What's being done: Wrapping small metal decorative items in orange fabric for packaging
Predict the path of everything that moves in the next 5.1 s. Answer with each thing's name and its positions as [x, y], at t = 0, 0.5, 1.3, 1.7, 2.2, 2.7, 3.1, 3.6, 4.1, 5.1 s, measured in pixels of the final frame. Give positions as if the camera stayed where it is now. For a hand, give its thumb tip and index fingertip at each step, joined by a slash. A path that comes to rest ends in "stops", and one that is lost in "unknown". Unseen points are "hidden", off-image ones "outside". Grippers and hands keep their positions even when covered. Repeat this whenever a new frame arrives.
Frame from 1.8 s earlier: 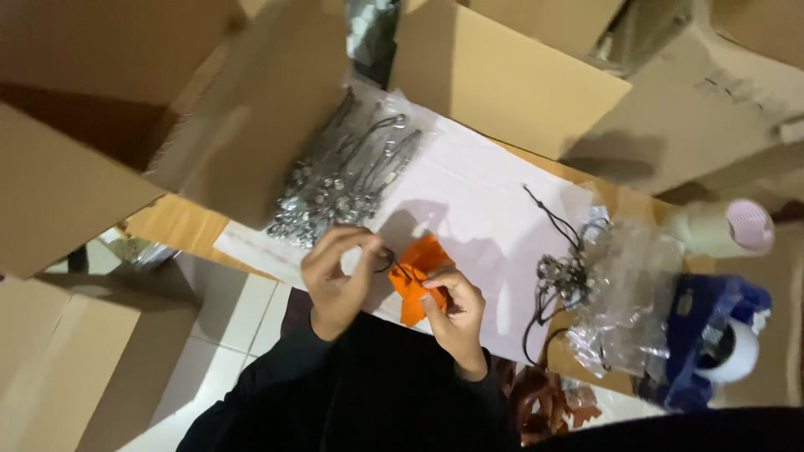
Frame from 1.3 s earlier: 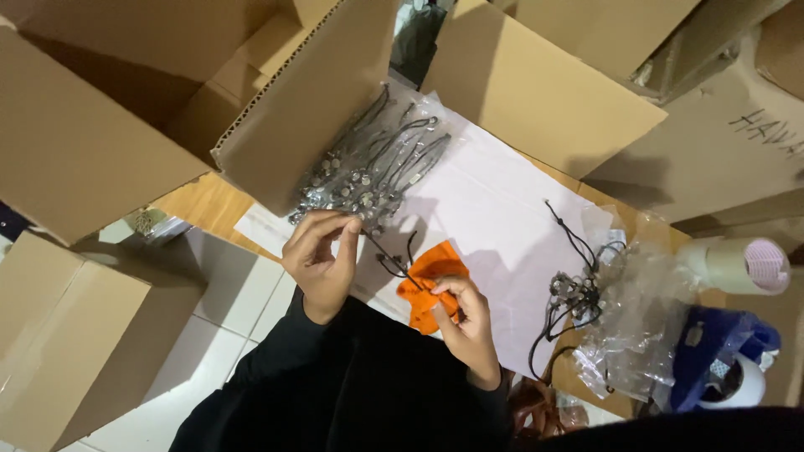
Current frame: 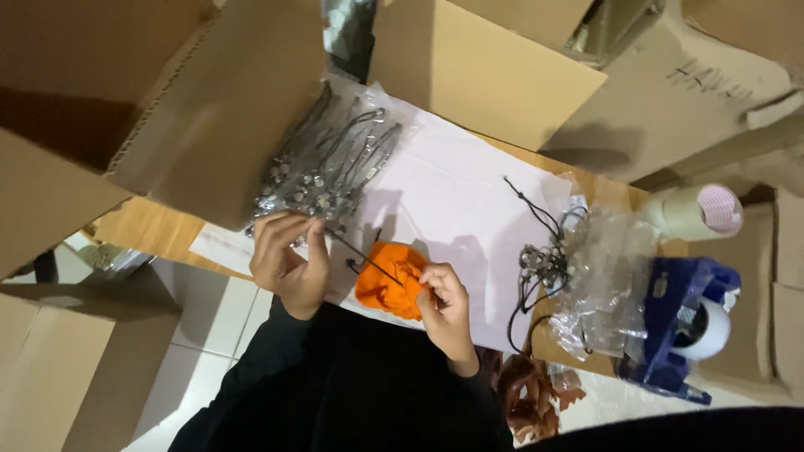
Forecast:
orange cloth: [391, 280] [453, 268] [417, 273] [455, 267] [424, 256] [418, 272] [415, 274] [436, 266] stops
black cord bracelet with metal charms: [364, 257] [426, 267] [397, 265] [417, 277] [408, 280] [397, 265] [384, 264] [421, 277] [415, 267] [418, 269]
left hand: [323, 219]/[321, 223] [429, 263]/[424, 262] [383, 226]/[380, 231] [414, 246]/[411, 246] [451, 268]/[450, 269] [371, 222]/[367, 226] [339, 213]/[333, 217] [426, 254]/[439, 234] [427, 248]/[433, 230] [435, 251]/[436, 245]
right hand: [423, 291]/[428, 286] [479, 276]/[489, 271] [456, 271]/[460, 272] [511, 274]/[509, 261] [441, 278]/[450, 260] [438, 288]/[439, 285] [421, 293]/[424, 289] [462, 254]/[465, 262] [428, 253]/[445, 256] [452, 254]/[459, 257]

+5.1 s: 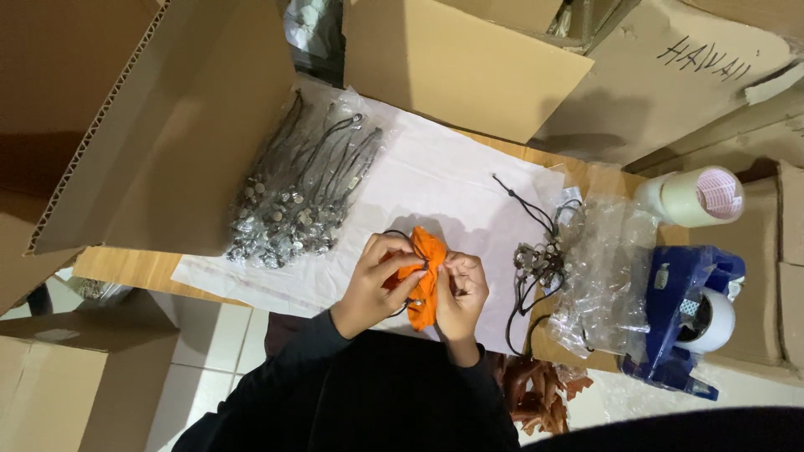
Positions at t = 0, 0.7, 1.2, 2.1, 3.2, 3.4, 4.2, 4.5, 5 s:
orange cloth: [423, 276] [424, 276] [429, 275] [413, 274] [415, 288] [419, 288] [431, 272] [414, 291] [420, 289]
black cord bracelet with metal charms: [407, 286] [412, 288] [414, 287] [400, 275] [394, 282] [396, 282] [405, 275] [395, 265] [401, 266]
left hand: [422, 269]/[422, 262] [424, 273]/[425, 266] [422, 271]/[422, 261] [399, 257]/[395, 266] [406, 262]/[398, 272] [407, 265]/[397, 275] [395, 256]/[398, 258] [388, 248]/[391, 247] [398, 254]/[401, 251]
right hand: [442, 266]/[449, 268] [432, 269]/[438, 270] [445, 269]/[446, 267] [425, 273]/[432, 275] [422, 283]/[429, 269] [427, 280]/[440, 280] [460, 258]/[460, 246] [406, 283]/[406, 256] [423, 271]/[423, 268]

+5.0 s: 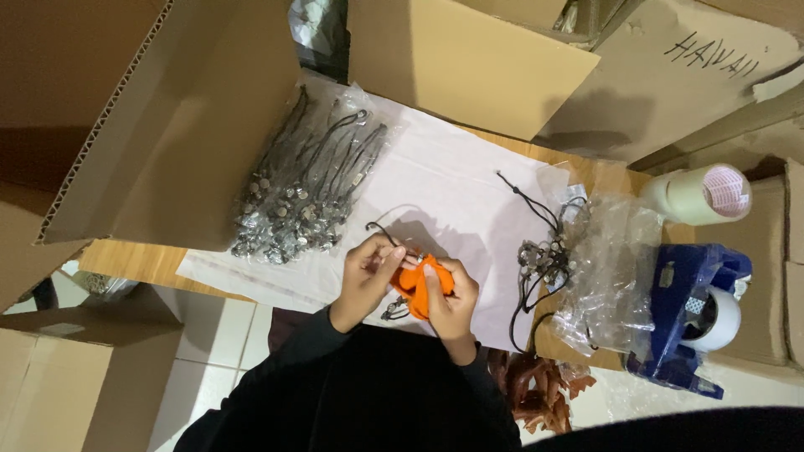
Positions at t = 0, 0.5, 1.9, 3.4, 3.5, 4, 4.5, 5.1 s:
black cord bracelet with metal charms: [404, 262] [408, 267] [405, 267] [402, 273] [403, 271] [399, 261] [386, 270] [396, 267]
left hand: [402, 250]/[405, 247] [420, 260]/[420, 254] [416, 262]/[418, 270] [410, 259]/[411, 265] [411, 262]/[411, 264] [413, 266]/[406, 253] [405, 256]/[399, 256] [400, 253]/[394, 255]
right hand: [427, 267]/[427, 265] [446, 265]/[435, 271] [417, 273]/[426, 273] [421, 271]/[423, 276] [428, 269]/[427, 281] [414, 272]/[411, 275] [427, 260]/[421, 271] [414, 267]/[412, 270]

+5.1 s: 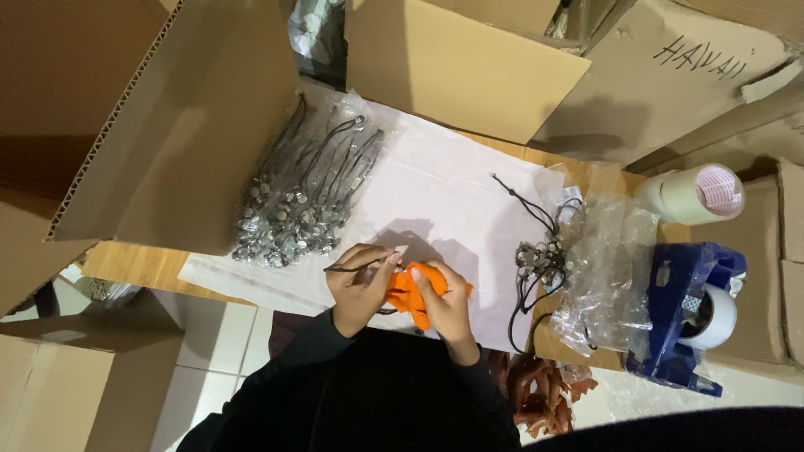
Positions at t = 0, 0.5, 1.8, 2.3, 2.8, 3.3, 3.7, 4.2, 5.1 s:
orange cloth: [418, 290] [426, 284] [421, 285] [422, 287] [419, 289] [417, 290] [434, 276] [455, 270] [588, 356]
black cord bracelet with metal charms: [394, 267] [404, 264] [405, 262] [401, 262] [402, 262] [396, 257] [405, 255] [420, 252] [399, 249]
left hand: [398, 254]/[392, 255] [422, 262]/[424, 251] [397, 249]/[397, 248] [399, 251]/[399, 251] [391, 250]/[393, 250] [389, 248]/[389, 249] [384, 241]/[384, 242] [412, 252]/[408, 233] [390, 248]/[394, 262]
right hand: [412, 268]/[410, 271] [438, 256]/[430, 272] [440, 257]/[438, 265] [421, 267]/[413, 279] [429, 269]/[440, 270] [415, 269]/[411, 271] [461, 247]/[454, 252] [491, 265]/[467, 239] [590, 381]/[593, 376]

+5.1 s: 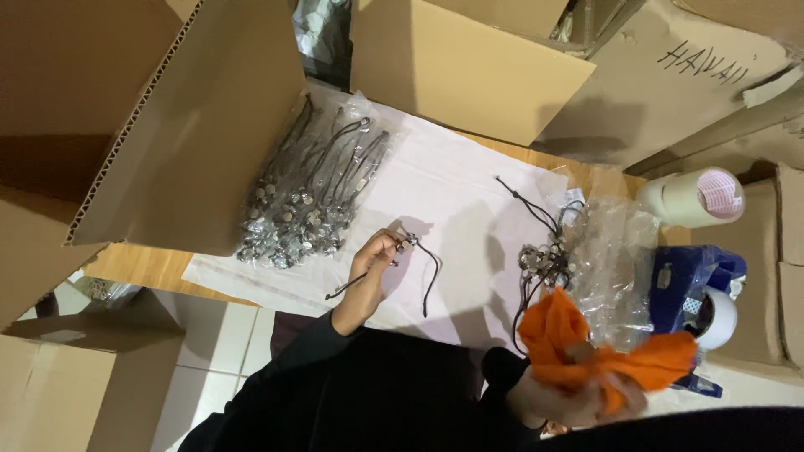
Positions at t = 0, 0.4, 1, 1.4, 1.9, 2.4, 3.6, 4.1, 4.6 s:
orange cloth: [590, 354] [431, 285] [426, 295] [452, 290] [428, 303] [441, 297] [429, 311] [430, 305] [457, 297]
black cord bracelet with metal charms: [402, 247] [386, 263] [394, 259] [408, 268] [404, 264] [409, 260] [399, 256] [395, 257] [406, 279]
left hand: [393, 246]/[396, 261] [406, 257]/[395, 275] [403, 251]/[391, 275] [406, 254]/[396, 275] [401, 251]/[397, 269] [394, 246]/[397, 263] [393, 243]/[392, 255] [384, 237]/[386, 248] [438, 290]/[429, 260]
right hand: [593, 379]/[596, 374] [435, 272]/[434, 237] [419, 272]/[417, 262] [470, 265]/[453, 271] [433, 265]/[428, 280] [462, 261]/[445, 284] [416, 276]/[414, 282] [427, 262]/[421, 273] [476, 253]/[466, 266]

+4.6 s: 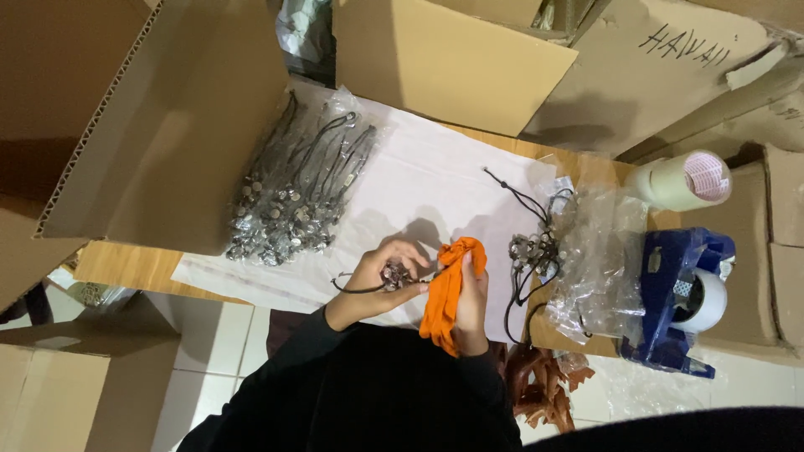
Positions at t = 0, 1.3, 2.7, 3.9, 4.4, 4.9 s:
orange cloth: [448, 290] [420, 301] [486, 281] [578, 327] [430, 260] [436, 267]
left hand: [428, 284]/[418, 254] [416, 266]/[417, 265] [407, 254]/[408, 251] [397, 256]/[399, 249] [418, 273]/[418, 259] [420, 272]/[418, 259]
right hand: [466, 246]/[457, 260] [428, 269]/[423, 275] [493, 286]/[484, 250] [598, 326]/[601, 305] [430, 260]/[429, 268] [443, 260]/[436, 271]

